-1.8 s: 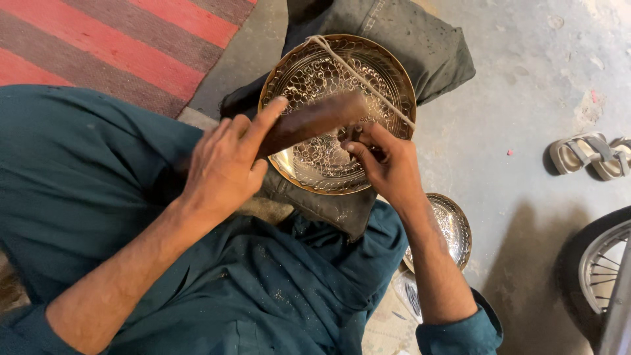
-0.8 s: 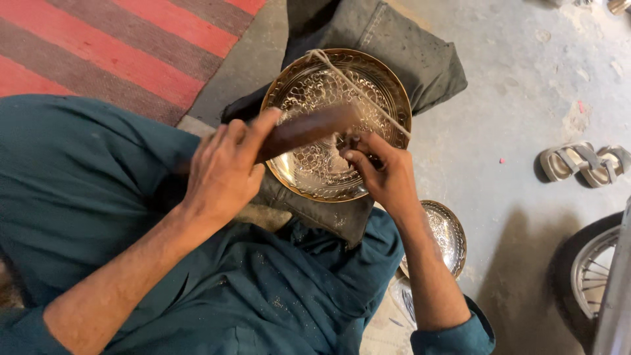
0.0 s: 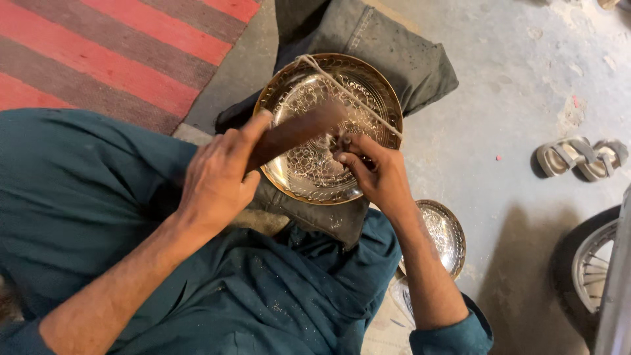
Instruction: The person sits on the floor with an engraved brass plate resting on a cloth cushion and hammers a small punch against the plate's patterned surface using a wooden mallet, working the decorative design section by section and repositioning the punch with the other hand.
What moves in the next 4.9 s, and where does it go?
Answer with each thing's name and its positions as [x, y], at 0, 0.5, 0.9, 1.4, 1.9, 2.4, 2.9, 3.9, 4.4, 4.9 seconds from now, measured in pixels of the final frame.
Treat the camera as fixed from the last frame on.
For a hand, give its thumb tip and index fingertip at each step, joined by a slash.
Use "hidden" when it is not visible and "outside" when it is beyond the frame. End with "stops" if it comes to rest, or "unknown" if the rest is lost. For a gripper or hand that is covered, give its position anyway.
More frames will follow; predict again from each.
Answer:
dark wooden mallet: [261, 149] [253, 155] [253, 144] [267, 136] [277, 128] [186, 272] [199, 289] stops
small metal punch with red wrap: [345, 145] [344, 146] [348, 144] [350, 146] [353, 150] [430, 164] hidden hidden hidden hidden
beige knotted cord: [353, 96] [353, 96] [353, 96] [353, 96] [353, 96] [353, 96] [353, 96] [353, 96] [350, 111] [352, 115]
left hand: [257, 170]/[266, 112] [243, 170]/[270, 122] [244, 173]/[254, 115] [263, 164]/[273, 101] [258, 149]/[294, 98] [167, 299]/[200, 247] [227, 206]/[224, 198] [296, 83]/[297, 68] [301, 63]/[292, 78] [290, 94]/[293, 84]
right hand: [342, 156]/[344, 141] [341, 156]/[344, 141] [343, 158]/[346, 147] [344, 158]/[349, 144] [346, 157]/[354, 145] [439, 159]/[439, 159] [349, 168]/[350, 167] [341, 184]/[341, 180] [346, 187]/[346, 181] [411, 174]/[414, 160]

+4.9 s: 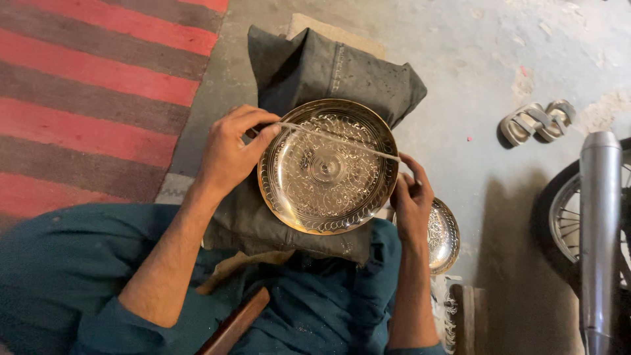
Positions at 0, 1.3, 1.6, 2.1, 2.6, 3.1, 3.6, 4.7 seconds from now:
dark wooden mallet: [227, 333] [219, 332] [203, 304] [243, 227] [257, 185] [268, 178] [271, 173] [265, 173]
small metal punch with red wrap: hidden [363, 205] [344, 182] stops
left hand: [277, 129]/[277, 119] [223, 349]/[220, 311] [205, 332]/[226, 293] [250, 247]/[250, 192] [243, 204]/[274, 151] [255, 188]/[293, 145] [251, 177]/[291, 144] [254, 177]/[291, 140]
right hand: [399, 175]/[399, 160] [366, 198]/[370, 186] [340, 191]/[341, 178] [341, 190]/[343, 175] stops

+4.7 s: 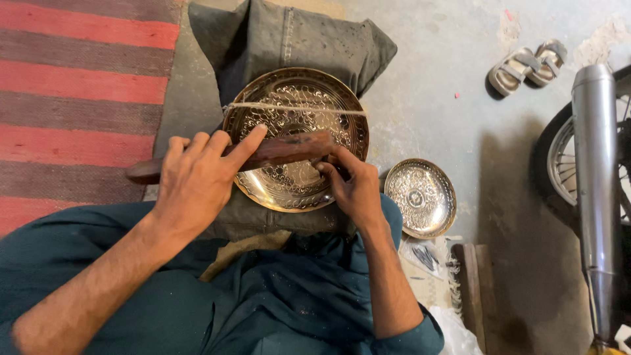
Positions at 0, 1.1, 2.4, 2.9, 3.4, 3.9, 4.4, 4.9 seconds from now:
dark wooden mallet: [235, 159] [236, 158] [246, 157] [243, 166] [258, 144] [277, 126] [252, 166] [249, 151]
small metal punch with red wrap: [328, 159] [332, 160] [340, 164] [334, 166] [333, 166] [336, 165] [331, 165] [330, 161]
left hand: [230, 166]/[258, 122] [236, 181]/[249, 121] [241, 176]/[264, 119] [237, 184]/[256, 133] [247, 168]/[275, 111] [249, 135]/[293, 101] [244, 187]/[267, 129] [241, 174]/[260, 114]
right hand: [322, 165]/[322, 147] [327, 166]/[330, 153] [337, 170]/[341, 154] [327, 173]/[331, 157] [326, 170]/[331, 157] [326, 169]/[336, 159] [323, 170]/[326, 155] [322, 168]/[328, 153]

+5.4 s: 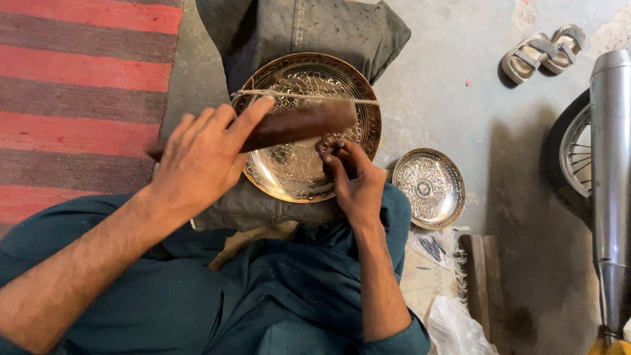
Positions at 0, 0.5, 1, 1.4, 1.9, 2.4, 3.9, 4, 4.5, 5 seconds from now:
dark wooden mallet: [256, 134] [238, 142] [252, 134] [251, 130] [239, 133] [251, 143] [270, 116] [265, 121] [267, 120] [269, 118]
small metal punch with red wrap: [337, 149] [335, 152] [338, 149] [337, 148] [336, 152] [345, 161] [340, 160] stops
left hand: [238, 146]/[269, 100] [236, 144]/[268, 104] [238, 149]/[263, 99] [239, 145]/[265, 97] [232, 142]/[270, 101] [242, 166]/[261, 113] [256, 122]/[300, 92] [255, 128]/[298, 94] [257, 136]/[296, 91] [251, 121]/[288, 93]
right hand: [329, 157]/[335, 139] [332, 157]/[335, 138] [333, 156]/[336, 136] [334, 157]/[336, 136] [330, 158]/[335, 140] [336, 162]/[341, 155] [330, 162]/[338, 151] stops

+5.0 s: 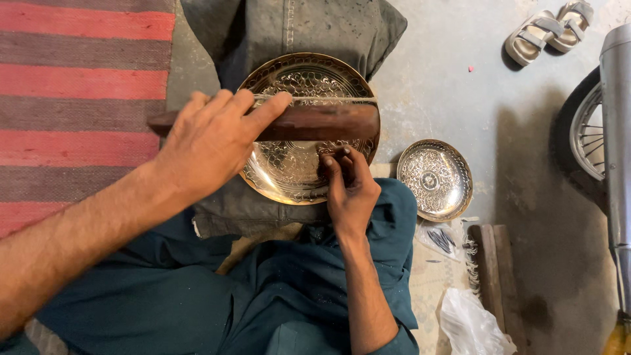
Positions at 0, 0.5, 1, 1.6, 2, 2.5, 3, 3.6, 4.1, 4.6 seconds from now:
dark wooden mallet: [264, 123] [244, 122] [265, 122] [268, 120] [222, 125] [233, 287] [238, 293] stops
small metal punch with red wrap: [339, 155] [339, 158] [338, 154] [338, 154] [338, 155] [415, 157] hidden hidden hidden hidden
left hand: [248, 125]/[283, 95] [250, 124]/[280, 96] [248, 127]/[282, 98] [245, 123]/[282, 96] [227, 130]/[260, 98] [247, 305]/[214, 264] [249, 188]/[237, 177] [239, 129]/[230, 129] [243, 155]/[228, 134] [246, 136]/[240, 118]
right hand: [331, 159]/[339, 148] [331, 158]/[337, 154] [331, 159]/[340, 147] [330, 160]/[336, 145] [333, 159]/[340, 144] [420, 154]/[424, 151] [366, 142]/[370, 132] [359, 137]/[367, 120] [342, 159]/[339, 156] [335, 160]/[332, 157]

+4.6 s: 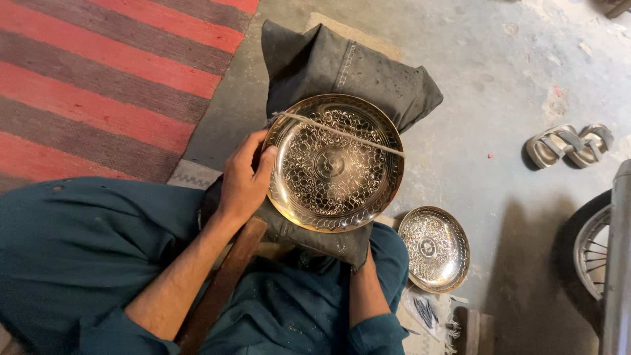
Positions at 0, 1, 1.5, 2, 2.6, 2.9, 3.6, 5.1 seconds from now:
dark wooden mallet: [223, 285] [223, 285] [223, 285] [221, 286] [224, 223] [241, 188] [261, 157] [272, 153]
small metal punch with red wrap: hidden hidden hidden [373, 216] [347, 187] stops
left hand: [272, 150]/[272, 134] [328, 198]/[330, 166] [337, 200]/[351, 150] [237, 300]/[225, 251] [231, 241]/[232, 201] [233, 210]/[242, 171] [248, 174]/[289, 130] [259, 165]/[294, 127]
right hand: [343, 199]/[341, 196] [342, 206]/[342, 203] [377, 206]/[379, 200] [374, 217]/[384, 203] [338, 195]/[348, 180] stops

